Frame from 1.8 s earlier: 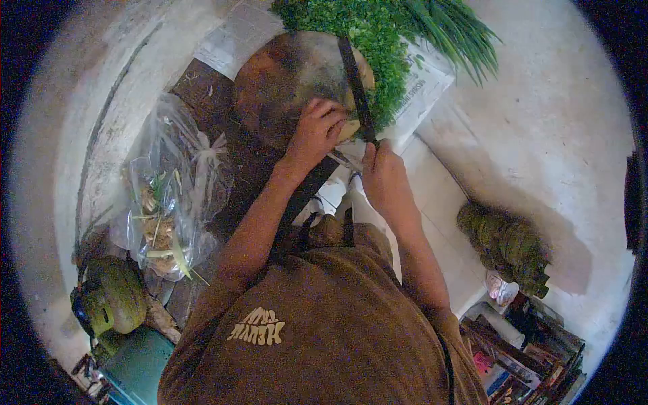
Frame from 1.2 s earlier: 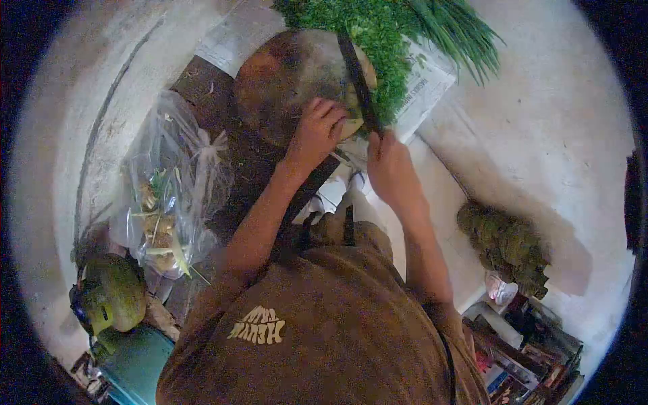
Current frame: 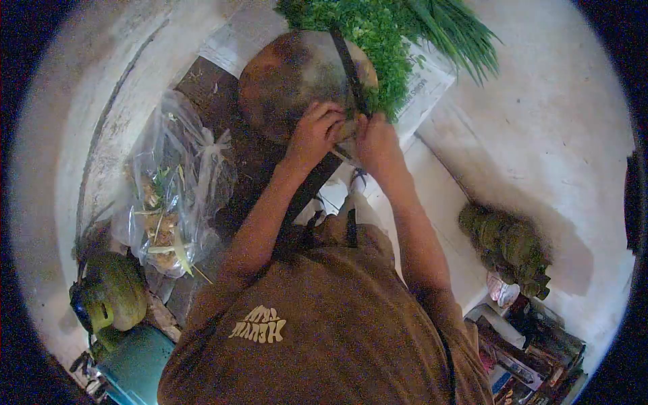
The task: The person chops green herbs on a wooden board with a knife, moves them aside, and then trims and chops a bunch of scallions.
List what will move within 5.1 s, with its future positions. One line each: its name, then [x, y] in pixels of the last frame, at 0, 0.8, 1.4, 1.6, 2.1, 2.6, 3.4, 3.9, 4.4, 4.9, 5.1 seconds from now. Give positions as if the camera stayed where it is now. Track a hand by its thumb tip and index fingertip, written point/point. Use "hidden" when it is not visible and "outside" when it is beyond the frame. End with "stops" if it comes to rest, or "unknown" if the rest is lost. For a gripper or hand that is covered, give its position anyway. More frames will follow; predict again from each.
long dark-bladed knife: [355, 85] [353, 89] [343, 95] [358, 84] [364, 92] [360, 88] [352, 82] [357, 90] [351, 84] [354, 91] [351, 91]
right hand: [360, 121]/[371, 124] [358, 138]/[369, 137] [357, 141]/[368, 143] [370, 131]/[381, 134] [374, 141]/[382, 147] [368, 131]/[376, 136] [355, 128]/[361, 125] [366, 137]/[376, 137] [354, 129]/[366, 130] [360, 139]/[373, 139] [356, 138]/[369, 137]

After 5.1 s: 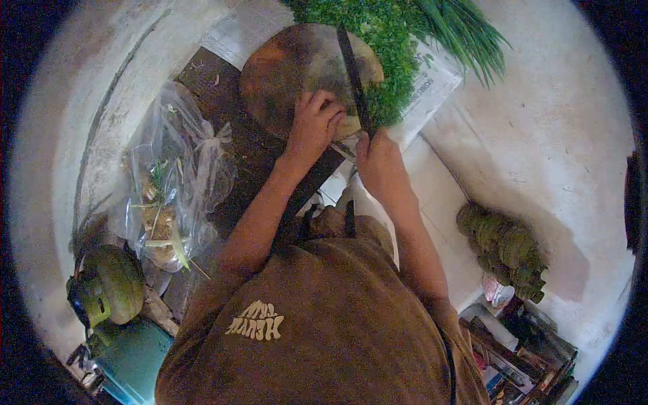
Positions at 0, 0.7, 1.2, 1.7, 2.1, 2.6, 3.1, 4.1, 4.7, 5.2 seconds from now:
long dark-bladed knife: [357, 88] [349, 78] [349, 85] [356, 91] [365, 99] [382, 82] [382, 131] [417, 101] [448, 91] [441, 91]
small bunch of green herb stems: [345, 107] hidden hidden [345, 116] [318, 103] [324, 100] [323, 89] [342, 84] stops
left hand: [341, 116]/[339, 108] [339, 118]/[339, 110] [338, 120]/[336, 114] [340, 120]/[338, 109] [303, 98]/[300, 91] [317, 110]/[324, 97] [341, 122]/[342, 114] [291, 96]/[285, 94] [354, 78]/[353, 73] [369, 47]/[367, 42]
right hand: [361, 137]/[373, 136] [353, 123]/[367, 124] [349, 132]/[361, 132] [368, 144]/[374, 147] [382, 161]/[389, 158] [398, 137]/[404, 136] [411, 182]/[418, 180] [444, 146]/[448, 146] [452, 152]/[444, 158] [451, 148]/[445, 153]

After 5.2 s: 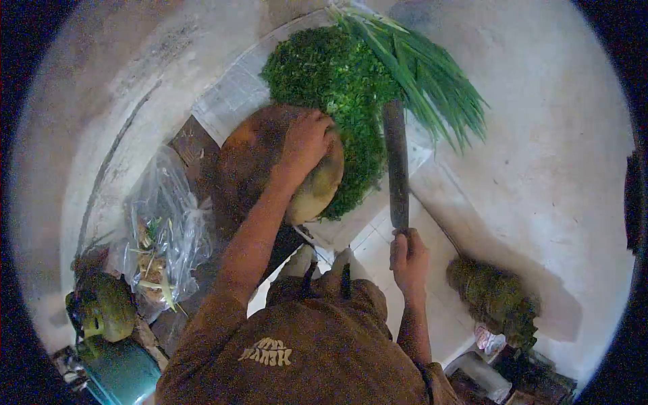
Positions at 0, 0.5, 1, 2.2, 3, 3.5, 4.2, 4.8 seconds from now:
long dark-bladed knife: [398, 175] [405, 161] [374, 176] [337, 183] [333, 166] [330, 156] [328, 175] [330, 175]
small bunch of green herb stems: [297, 177] [297, 177] [283, 172] [284, 178] stops
left hand: [330, 132]/[329, 127] [303, 127]/[297, 121] [326, 190]/[322, 183] [319, 201]/[316, 192] [320, 200]/[319, 191] [320, 201]/[319, 192] [321, 199]/[318, 193] [316, 201]/[316, 190]
right hand: [401, 235]/[397, 238] [421, 219]/[419, 220] [389, 234]/[389, 233] [342, 236]/[348, 237] [335, 213]/[344, 214] [331, 206]/[341, 210] [328, 227]/[335, 230] [330, 228]/[337, 231]

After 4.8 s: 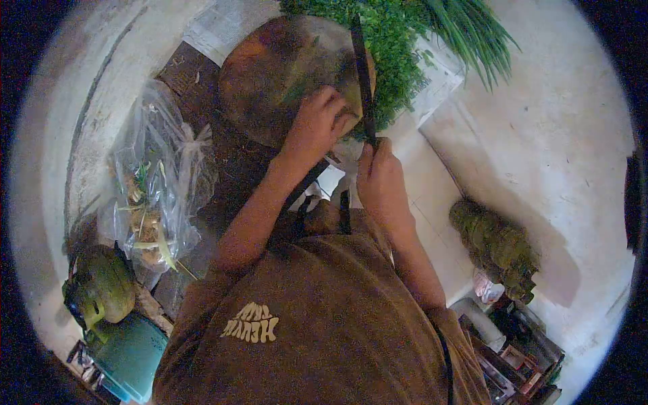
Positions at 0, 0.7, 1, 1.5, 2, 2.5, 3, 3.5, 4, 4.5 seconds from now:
long dark-bladed knife: [366, 86] [364, 87] [361, 85] [362, 79] [360, 84] [358, 74] [396, 87] [377, 145] [399, 107] [391, 108]
small bunch of green herb stems: [302, 89] [304, 91] [301, 90] [302, 91] [302, 90] [303, 90] [319, 74] [313, 83] stops
left hand: [345, 118]/[345, 105] [353, 116]/[348, 107] [350, 116]/[347, 107] [351, 118]/[347, 112] [350, 118]/[346, 115] [348, 115]/[346, 109] [314, 69]/[324, 55] [305, 49]/[301, 45] [305, 79]/[300, 75] [303, 94]/[300, 83]
right hand: [367, 148]/[373, 152] [365, 148]/[372, 154] [361, 147]/[368, 151] [366, 135]/[371, 138] [360, 142]/[368, 149] [358, 127]/[366, 134] [407, 153]/[411, 157] [413, 206]/[418, 203] [425, 169]/[427, 169] [407, 174]/[406, 175]

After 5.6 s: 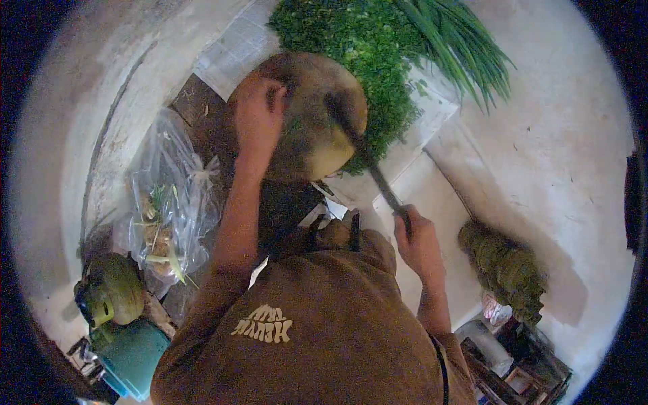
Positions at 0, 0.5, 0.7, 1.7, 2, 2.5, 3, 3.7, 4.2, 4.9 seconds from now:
long dark-bladed knife: [371, 162] [379, 128] [374, 131] [355, 127] [353, 112] [357, 122] [358, 129] [356, 125] [357, 127] [356, 115]
left hand: [282, 92]/[277, 87] [340, 128]/[338, 120] [338, 130]/[335, 119] [341, 152]/[338, 144] [340, 154]/[338, 145] [336, 150]/[335, 139] [343, 157]/[343, 146] stops
right hand: [399, 216]/[401, 214] [398, 185]/[404, 187] [386, 189]/[392, 190] [357, 185]/[364, 192] [356, 164]/[364, 168] [362, 182]/[367, 185] [362, 187]/[369, 191] [357, 185]/[366, 189] [358, 186]/[367, 192] [364, 168]/[369, 177]

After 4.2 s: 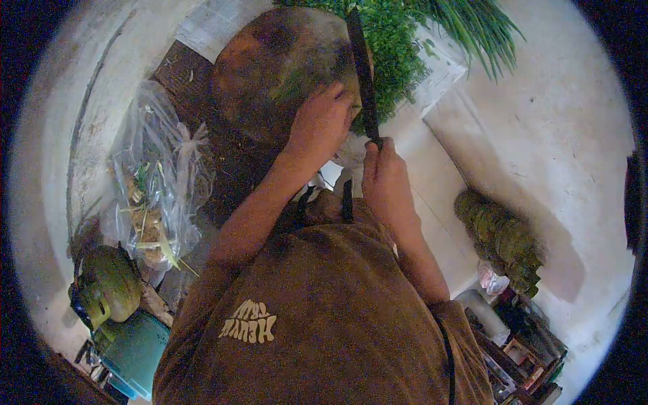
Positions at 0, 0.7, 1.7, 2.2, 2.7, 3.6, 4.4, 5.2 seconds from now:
long dark-bladed knife: [366, 81] [366, 68] [358, 76] [365, 78] [361, 78] [359, 73] [355, 54] [357, 130]
left hand: [348, 114]/[348, 103] [350, 110]/[346, 101] [350, 112]/[345, 109] [349, 112]/[345, 101] [352, 112]/[347, 104] [337, 113]/[336, 105] [285, 108]/[281, 97] [274, 87]/[269, 77]
right hand: [369, 146]/[377, 153] [375, 126]/[380, 136] [362, 134]/[370, 140] [374, 139]/[381, 144] [368, 144]/[375, 149] [366, 132]/[372, 138] [366, 103]/[374, 111] [399, 187]/[408, 184]

